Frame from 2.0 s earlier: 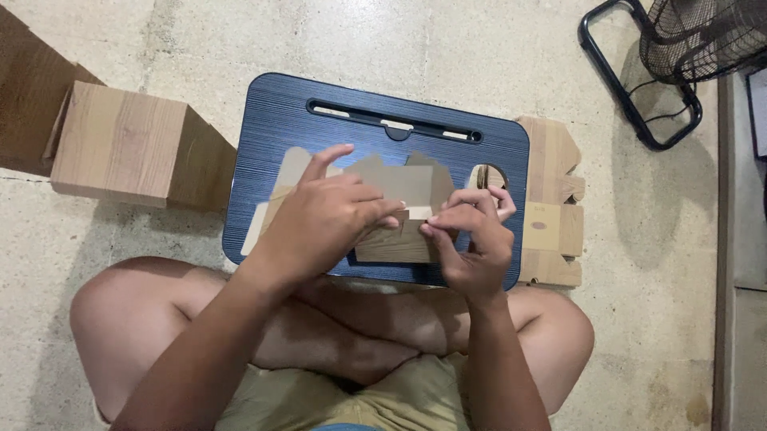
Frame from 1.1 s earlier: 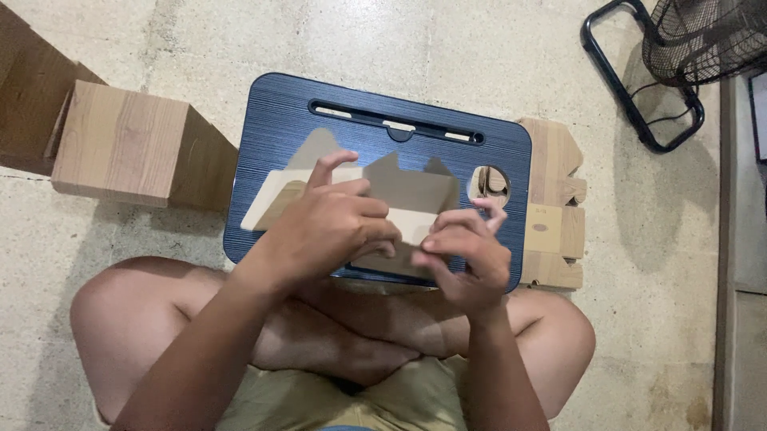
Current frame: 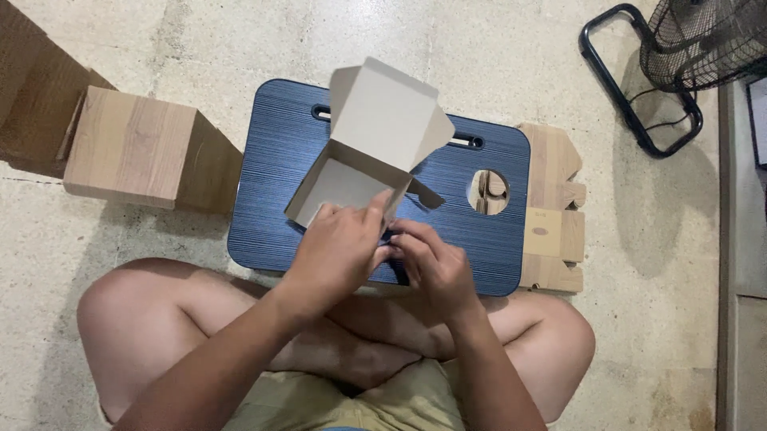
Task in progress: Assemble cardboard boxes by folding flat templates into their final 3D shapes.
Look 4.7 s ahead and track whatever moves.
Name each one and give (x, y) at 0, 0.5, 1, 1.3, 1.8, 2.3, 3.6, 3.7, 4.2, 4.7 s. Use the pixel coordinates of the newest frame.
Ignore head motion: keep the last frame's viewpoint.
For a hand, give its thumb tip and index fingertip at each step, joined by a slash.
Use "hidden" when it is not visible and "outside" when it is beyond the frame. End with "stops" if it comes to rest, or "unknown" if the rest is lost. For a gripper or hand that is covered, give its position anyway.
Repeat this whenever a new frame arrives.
wood-patterned cardboard box: (366, 174) (367, 174) (418, 198) (415, 201) (408, 193) (403, 182) (419, 202) (418, 204) (417, 206) (415, 211)
left hand: (386, 254)/(382, 197) (374, 232)/(375, 220) (363, 230)/(393, 224) (365, 228)/(396, 226) (378, 227)/(390, 230) (371, 217)/(383, 219) (411, 224)/(389, 153) (409, 223)/(383, 148) (412, 236)/(386, 152) (421, 246)/(386, 151)
right hand: (390, 247)/(389, 237) (438, 201)/(419, 207) (404, 230)/(396, 232) (411, 227)/(410, 230) (395, 224)/(395, 241) (410, 217)/(390, 227) (454, 231)/(461, 217) (446, 231)/(454, 219) (439, 236)/(450, 232) (433, 242)/(445, 238)

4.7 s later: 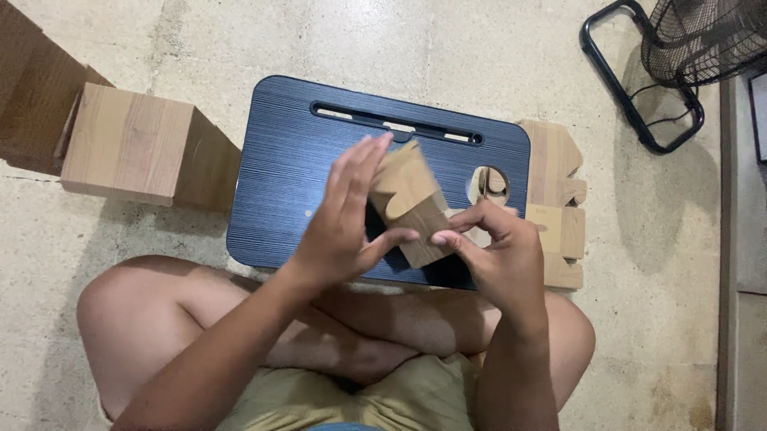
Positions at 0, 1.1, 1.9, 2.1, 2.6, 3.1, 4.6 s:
wood-patterned cardboard box: (413, 206) (415, 216) (411, 185) (415, 185) (423, 179) (442, 220) (438, 215)
left hand: (420, 241)/(385, 146) (398, 227)/(401, 214) (391, 225)/(393, 209) (388, 222)/(395, 196) (355, 204)/(309, 172) (366, 185)/(381, 170) (408, 240)/(401, 161)
right hand: (432, 237)/(445, 233) (422, 214)/(415, 219) (475, 222)/(536, 187) (493, 213)/(500, 207) (554, 217)/(576, 208) (480, 243)/(478, 243) (450, 239)/(489, 237)

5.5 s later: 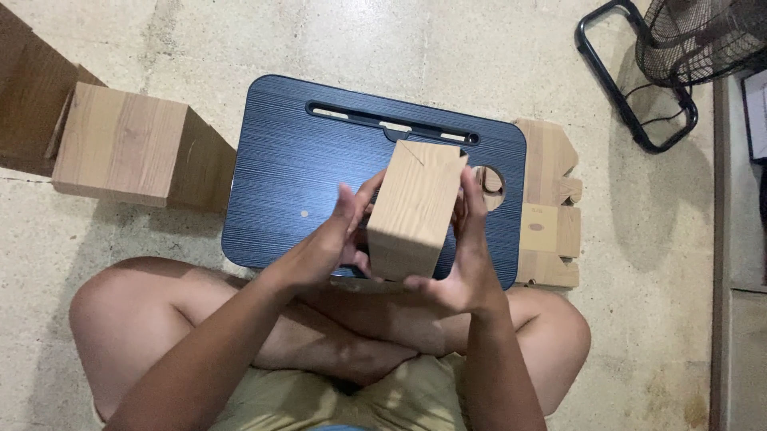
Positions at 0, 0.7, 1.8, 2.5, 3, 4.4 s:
wood-patterned cardboard box: (415, 210) (407, 217) (410, 216) (393, 216) (382, 213) (32, 142)
left hand: (345, 181)/(397, 162) (403, 222)/(372, 152) (401, 232)/(378, 151) (371, 190)/(366, 156) (363, 180)/(396, 168) (384, 201)/(386, 176)
right hand: (401, 288)/(472, 170) (411, 249)/(440, 190) (437, 226)/(460, 180) (451, 319)/(474, 171) (404, 288)/(404, 211) (134, 201)/(47, 125)

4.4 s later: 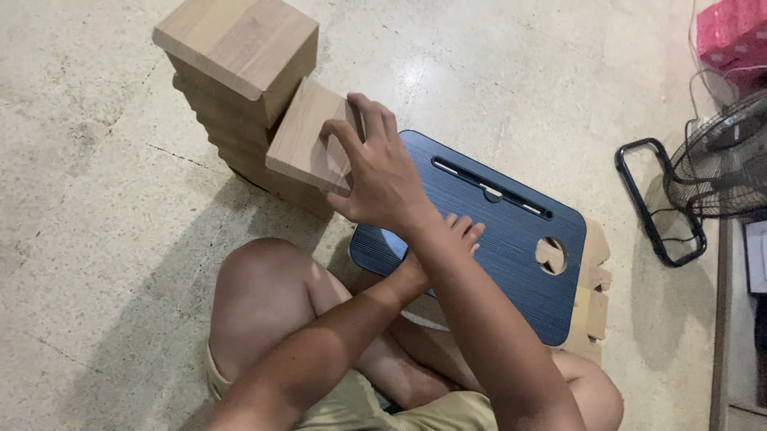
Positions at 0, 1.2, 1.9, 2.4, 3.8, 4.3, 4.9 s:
wood-patterned cardboard box: (314, 138) (354, 136) stops
flat cardboard box template: (590, 293) (590, 293) (590, 293) (579, 286) (570, 283) stops
left hand: (477, 246)/(478, 227) (461, 229)/(458, 211) (472, 252)/(473, 225) (474, 256)/(472, 232) (471, 248)/(474, 223) stops
right hand: (332, 194)/(325, 130) (572, 396)/(600, 346) (552, 227)/(579, 208) (573, 276)/(608, 271) (567, 295)/(591, 273) (576, 305)/(607, 272) (577, 303)/(609, 271)

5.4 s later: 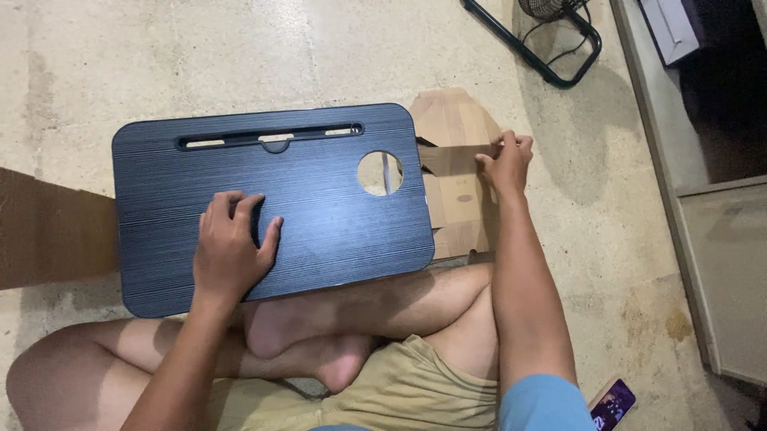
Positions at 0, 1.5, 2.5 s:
flat cardboard box template: (453, 174) (243, 218) (257, 210)
left hand: (276, 220)/(259, 201) (237, 255)/(230, 235) (298, 230)/(282, 190)
right hand: (477, 158)/(496, 144) (232, 286)/(239, 279) (370, 236)/(363, 229)

